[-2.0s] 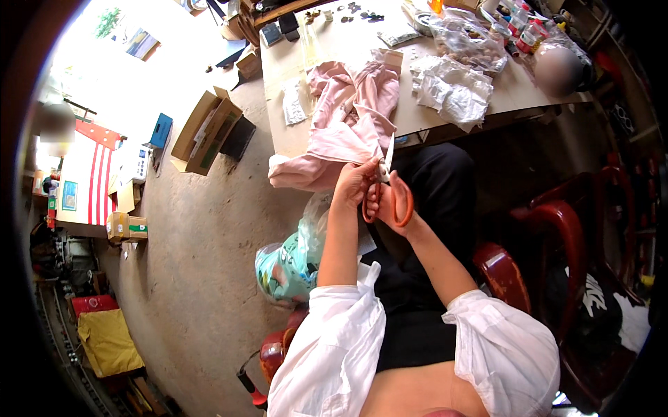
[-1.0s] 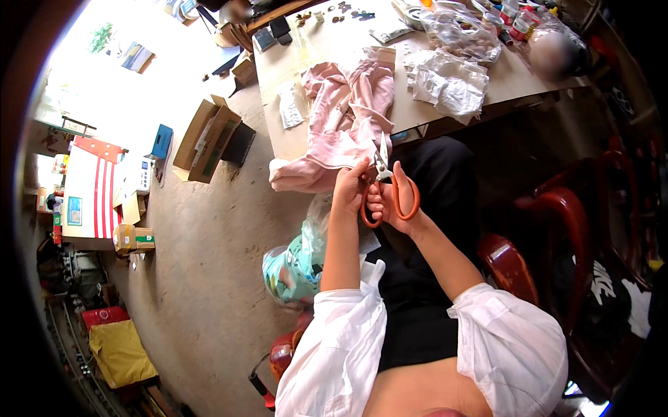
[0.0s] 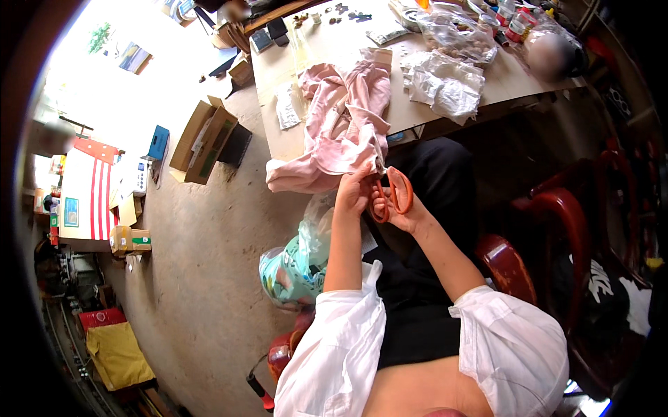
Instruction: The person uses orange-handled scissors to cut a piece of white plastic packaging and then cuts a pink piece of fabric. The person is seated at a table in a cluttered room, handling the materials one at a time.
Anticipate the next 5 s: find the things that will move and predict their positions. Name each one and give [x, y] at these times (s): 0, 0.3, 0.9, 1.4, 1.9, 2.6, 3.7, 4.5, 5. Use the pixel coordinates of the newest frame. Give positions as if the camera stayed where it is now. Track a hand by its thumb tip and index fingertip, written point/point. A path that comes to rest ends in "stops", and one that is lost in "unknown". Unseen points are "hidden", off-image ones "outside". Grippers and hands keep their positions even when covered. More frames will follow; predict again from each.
orange-handled scissors: [384, 179] [387, 182] [392, 177] [404, 164] [408, 165] [418, 159] [465, 171] [466, 172] [457, 171]
pink garment: [339, 123] [340, 123] [338, 123] [342, 118] [341, 124] [340, 125] [355, 110] [355, 110] [338, 123]
small pink fabric piece: hidden hidden hidden [378, 147] [381, 164] [386, 166] [432, 29] [452, 80] [452, 80]
left hand: [370, 162]/[374, 160] [371, 165]/[373, 167] [376, 169]/[378, 174] [377, 167]/[382, 161] [385, 182]/[389, 171] [390, 183]/[392, 166] [455, 48]/[447, 34] [426, 130]/[425, 127] [307, 156]/[294, 150]
right hand: [392, 167]/[379, 184] [403, 173]/[371, 198] [417, 165]/[372, 192] [416, 151]/[397, 178] [417, 155]/[402, 183] [433, 146]/[402, 175] [458, 168]/[446, 180] [454, 171]/[446, 183] [441, 171]/[439, 183]

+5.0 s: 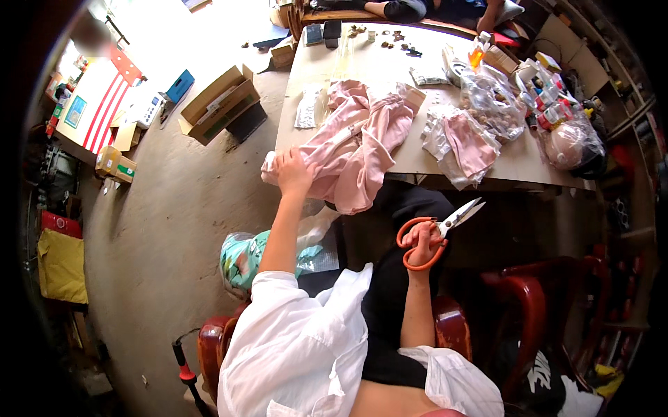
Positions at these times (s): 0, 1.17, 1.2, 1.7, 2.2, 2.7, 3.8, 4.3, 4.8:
orange-handled scissors: [440, 229] [415, 232] [415, 231] [412, 232] [354, 254] [342, 234] [375, 157] stops
pink garment: [350, 144] [363, 144] [363, 145] [346, 175] [332, 196] [326, 201] [359, 177] stops
left hand: [309, 161]/[299, 151] [363, 116]/[366, 112] [357, 118]/[362, 114] [341, 209]/[348, 200] [318, 235]/[323, 222] [307, 235]/[305, 223] [356, 147]/[357, 143] [357, 148]/[358, 141] [364, 138]/[359, 140]
right hand: [425, 224]/[419, 234] [393, 232]/[394, 241] [392, 232]/[394, 240] [387, 239]/[394, 244] [341, 275]/[369, 248] [340, 253]/[361, 231] [363, 168]/[391, 164] stops

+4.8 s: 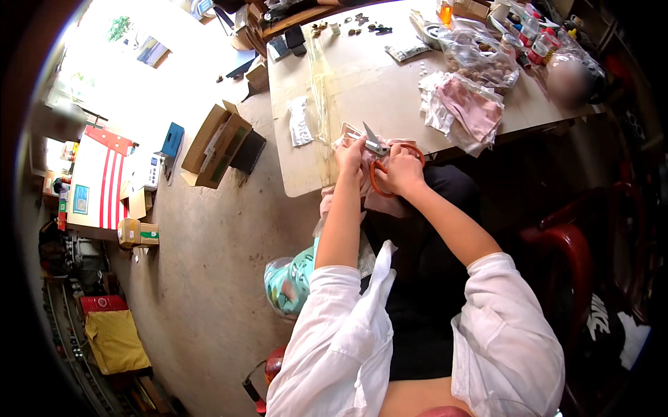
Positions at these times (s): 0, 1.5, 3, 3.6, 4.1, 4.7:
orange-handled scissors: [381, 152] [384, 138] [385, 142] [380, 158] stops
left hand: [364, 135]/[360, 138] [363, 142]/[364, 139] [359, 158]/[356, 142] [359, 151]/[360, 143] stops
right hand: [377, 168]/[398, 152] [378, 141]/[394, 146] [379, 157]/[390, 152] [375, 171]/[395, 160] [373, 167]/[394, 156] [372, 165]/[394, 158]

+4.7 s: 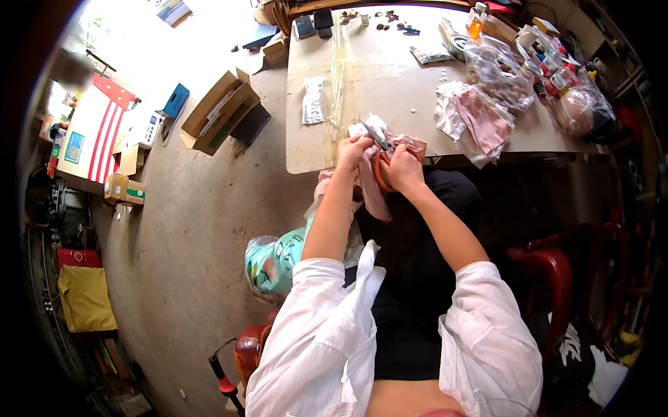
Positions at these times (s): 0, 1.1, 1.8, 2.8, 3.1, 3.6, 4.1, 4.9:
orange-handled scissors: [385, 147] [391, 138] [415, 131] [384, 139] [374, 139] [377, 140] [377, 151] [378, 152]
pink garment: [369, 172] [371, 170] [374, 166] [368, 166] [355, 159] [358, 162] [363, 162] [362, 165]
left hand: [371, 140]/[373, 136] [372, 138]/[373, 137] [371, 140]/[372, 136] [356, 133]/[361, 124] [334, 117]/[320, 102] [346, 134]/[350, 133] [346, 130]/[354, 128] [354, 136]/[355, 133]
right hand: [378, 156]/[400, 154] [386, 145]/[407, 141] [402, 137]/[433, 134] [383, 152]/[388, 147] [367, 156]/[375, 154] [368, 156]/[376, 154] [369, 162]/[388, 153] [373, 165]/[394, 154]

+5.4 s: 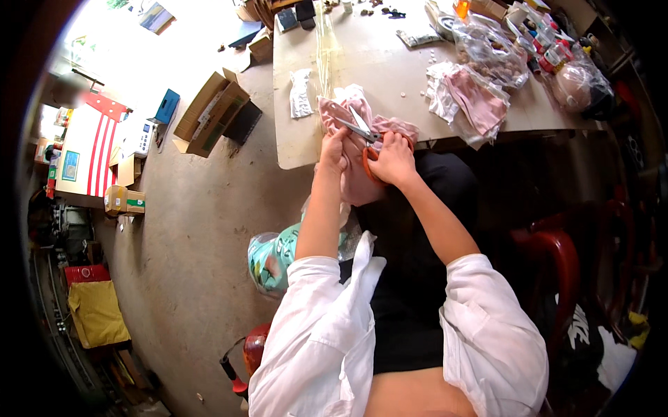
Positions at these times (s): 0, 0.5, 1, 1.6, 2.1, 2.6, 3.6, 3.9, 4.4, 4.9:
orange-handled scissors: [373, 138] [370, 138] [369, 137] [376, 133] [401, 118] [368, 126] [401, 107] [384, 116] [371, 124] [401, 115]
pink garment: [356, 154] [354, 153] [356, 153] [360, 150] [365, 144] [336, 141] [327, 145] [332, 157] [337, 165] [325, 164]
left hand: [347, 125]/[347, 121] [349, 125]/[349, 121] [350, 124]/[350, 121] [353, 122]/[354, 122] [352, 121]/[352, 121] [301, 123]/[315, 110] [295, 144]/[294, 135] [311, 166]/[309, 151] [312, 166]/[312, 151] [275, 188]/[282, 167]
right hand: [365, 153]/[389, 137] [366, 156]/[389, 140] [364, 147]/[385, 141] [370, 141]/[392, 140] [391, 119]/[400, 132] [359, 140]/[367, 137] [377, 113]/[394, 115] [360, 132]/[369, 129] [353, 144]/[363, 140] [377, 122]/[384, 125]

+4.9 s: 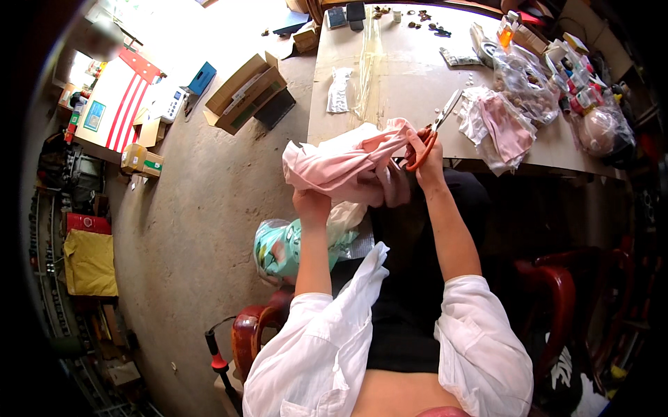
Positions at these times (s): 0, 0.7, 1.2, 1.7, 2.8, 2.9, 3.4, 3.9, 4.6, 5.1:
orange-handled scissors: [433, 129] [386, 154] [404, 152] [431, 201] hidden hidden [575, 300] [553, 290] [544, 284] [542, 284]
pink garment: [353, 162] [323, 197] [333, 196] [379, 201] [498, 239] [491, 237] [482, 271] [494, 283] [491, 286] [476, 282]
small pink fabric piece: [506, 127] [506, 127] [506, 127] [506, 127] [506, 127] [506, 127] [506, 127] [511, 128] [536, 114] [509, 137]
stack of white scraps: [487, 130] [487, 130] [487, 130] [487, 130] [487, 130] [487, 130] [487, 130] [498, 129] [517, 108] [493, 140]
left hand: [300, 175]/[311, 157] [283, 193]/[301, 176] [296, 192]/[310, 174] [394, 241]/[400, 220] [401, 224]/[406, 218] [384, 209]/[388, 209] [443, 160]/[442, 154] [499, 117]/[487, 123] [522, 119]/[513, 111] [461, 139]/[447, 123]
right hand: [409, 132]/[415, 135] [372, 164]/[379, 163] [384, 167]/[382, 172] [406, 219]/[404, 205] [552, 258]/[564, 245] [555, 259]/[569, 249] [555, 292]/[569, 284] [531, 293]/[543, 283] [522, 289]/[532, 272] [520, 289]/[528, 276]

